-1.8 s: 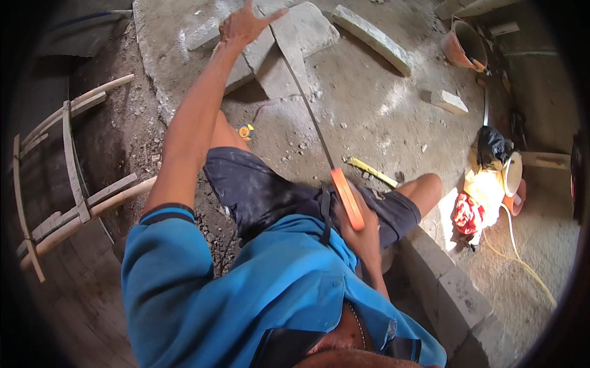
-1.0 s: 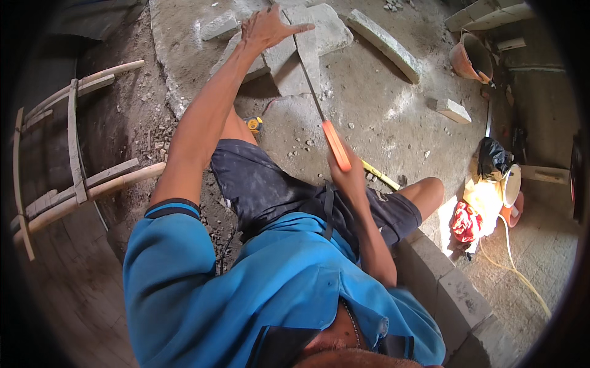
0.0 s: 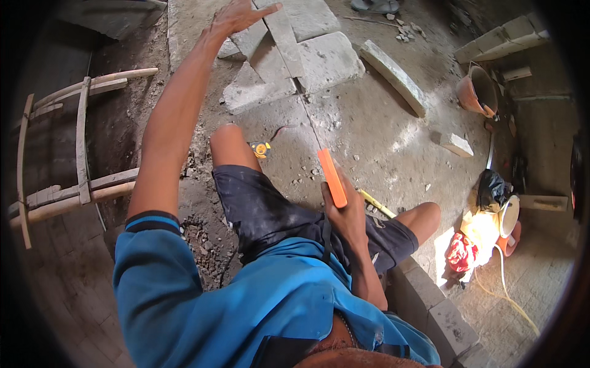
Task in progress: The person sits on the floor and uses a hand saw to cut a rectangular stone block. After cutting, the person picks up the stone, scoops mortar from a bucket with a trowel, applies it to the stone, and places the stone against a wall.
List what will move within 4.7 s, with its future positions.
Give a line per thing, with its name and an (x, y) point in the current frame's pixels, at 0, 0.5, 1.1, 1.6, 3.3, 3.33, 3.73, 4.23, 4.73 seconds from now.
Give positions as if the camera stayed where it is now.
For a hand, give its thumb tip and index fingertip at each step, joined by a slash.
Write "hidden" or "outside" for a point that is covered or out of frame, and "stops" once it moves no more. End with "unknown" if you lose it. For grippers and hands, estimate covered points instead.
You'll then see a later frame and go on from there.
hand saw with orange handle: (323, 151) (331, 119) (323, 143) (318, 121) (321, 108) (322, 127) (312, 76) (329, 73) (316, 77)
gray stone block: (267, 39) (288, 37) (274, 34) (276, 35) (287, 32) (277, 34) (286, 33) (306, 40) (290, 35)
left hand: (279, 8)/outside (320, 4)/outside (303, 0)/outside (299, 1)/outside (312, 9)/outside (304, 7)/outside (332, 8)/outside (342, 10)/outside (316, 1)/outside
right hand: (326, 186)/(335, 161) (333, 153)/(337, 135) (324, 176)/(333, 151) (321, 157)/(329, 132) (320, 142)/(326, 127) (324, 162)/(330, 144) (321, 104)/(324, 90) (329, 98)/(331, 93) (319, 115)/(322, 102)

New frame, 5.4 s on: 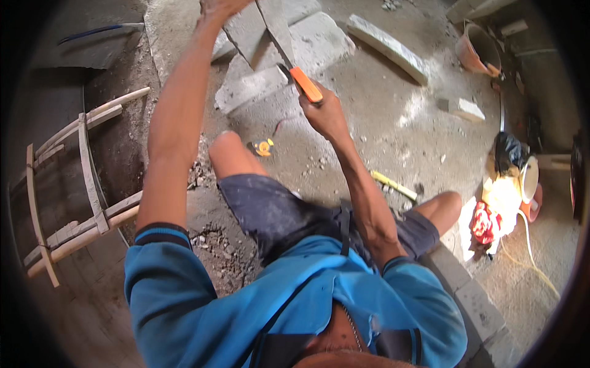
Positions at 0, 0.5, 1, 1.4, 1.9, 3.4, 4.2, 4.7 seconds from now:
hand saw with orange handle: (295, 71) (280, 70) (280, 70) (318, 146) (328, 148) (284, 63) (327, 141) (307, 119)
gray stone block: (256, 31) (236, 33) (238, 31) (231, 33) (239, 32) (242, 25) (242, 30) (226, 35)
right hand: (306, 101)/(305, 84) (299, 97)/(298, 80) (311, 106)/(309, 87) (329, 176)/(328, 149) (335, 177)/(337, 152) (296, 91)/(295, 75) (335, 173)/(336, 147) (323, 146)/(324, 125)

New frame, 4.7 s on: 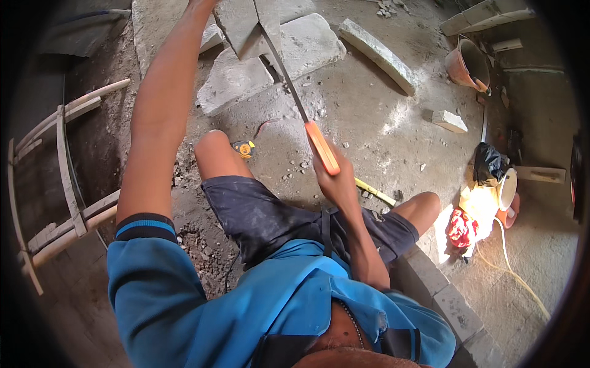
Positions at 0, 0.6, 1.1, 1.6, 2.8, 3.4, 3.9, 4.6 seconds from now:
hand saw with orange handle: (309, 123) (322, 89) (340, 147) (338, 140) (339, 155) (342, 159) (334, 129) (348, 161)
gray stone block: (245, 23) (291, 30) (297, 24) (288, 18) (285, 23) (278, 23) (289, 24) (293, 24)
left hand: outside (322, 10)/outside outside outside outside outside outside outside
right hand: (320, 152)/(324, 132) (320, 111)/(325, 99) (341, 174)/(346, 156) (341, 176)/(347, 153) (341, 187)/(346, 165) (344, 185)/(351, 163) (341, 164)/(345, 148) (347, 186)/(351, 163)

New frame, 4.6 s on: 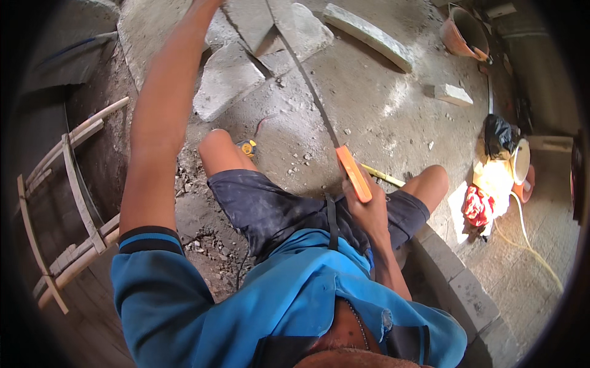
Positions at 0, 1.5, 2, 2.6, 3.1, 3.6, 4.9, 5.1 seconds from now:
hand saw with orange handle: (339, 148) (315, 60) (300, 57) (330, 116) (328, 109) (327, 106) (338, 141) (306, 62)
gray stone block: (256, 22) (282, 10) (262, 14) (272, 17) (277, 40) (292, 40) (268, 11) (274, 10)
right hand: (342, 175)/(343, 150) (310, 84)/(308, 73) (312, 82)/(312, 74) (335, 131)/(334, 119) (338, 128)/(339, 112) (335, 127)/(339, 116) (338, 165)/(341, 143) (313, 97)/(315, 78)

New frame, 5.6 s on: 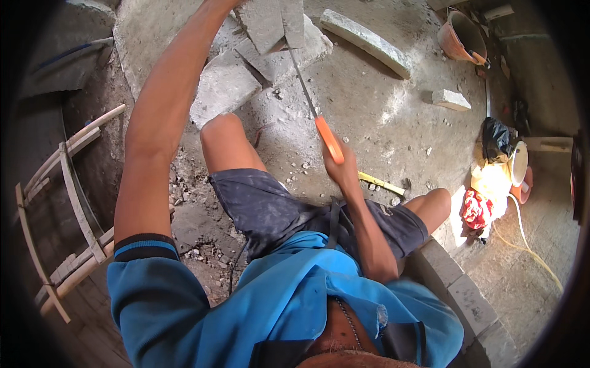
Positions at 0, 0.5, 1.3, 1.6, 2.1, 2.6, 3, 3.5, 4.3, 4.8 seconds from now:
hand saw with orange handle: (319, 119) (338, 157) (357, 138) (357, 138) (318, 112) (312, 94) (337, 125) (336, 134) (314, 70) (315, 62)
gray stone block: (267, 22) (241, 35) (206, 46) (211, 49) (270, 41) (321, 11) (306, 10) (303, 4) (297, 5) (298, 6)
left hand: outside outside (167, 56)/(166, 59) (167, 43)/(171, 59) (212, 8)/(212, 32) outside outside outside outside outside
right hand: (325, 144)/(327, 127) (341, 184)/(347, 166) (353, 168)/(353, 169) (351, 167)/(355, 160) (312, 137)/(322, 120) (308, 119)/(316, 104) (340, 150)/(345, 136) (339, 160)/(345, 144) (318, 94)/(322, 80) (316, 94)/(319, 83)

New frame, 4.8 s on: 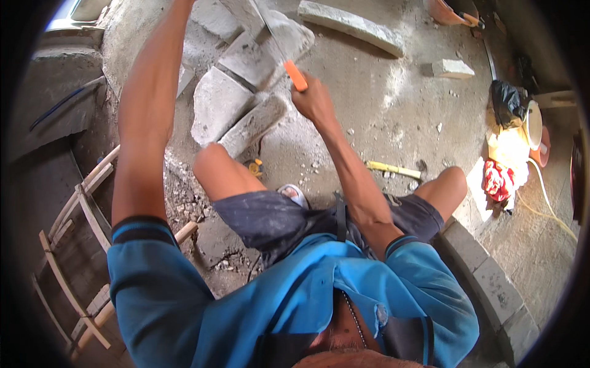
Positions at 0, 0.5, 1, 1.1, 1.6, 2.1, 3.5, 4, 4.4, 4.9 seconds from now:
hand saw with orange handle: (288, 63) (291, 89) (326, 130) (320, 117) (360, 111) (406, 127) (374, 138) (352, 135) (329, 130) (348, 153)
gray stone block: (246, 16) (221, 20) (219, 21) (226, 22) (207, 56) (228, 65) (232, 88) stops
long gray stone strip: (352, 26) (352, 26) (352, 26) (352, 26) (352, 26) (352, 26) (329, 5) (327, 34) (271, 12) (293, 19)
left hand: outside outside outside outside (188, 64)/(164, 60) (202, 118)/(193, 97) (320, 9)/(338, 8) (303, 33)/(320, 16) outside outside
right hand: (298, 95)/(298, 82) (306, 113)/(304, 96) (330, 153)/(334, 136) (325, 145)/(331, 128) (355, 138)/(366, 125) (391, 142)/(397, 137) (365, 165)/(375, 153) (349, 161)/(357, 147) (341, 160)/(348, 145) (347, 186)/(356, 167)

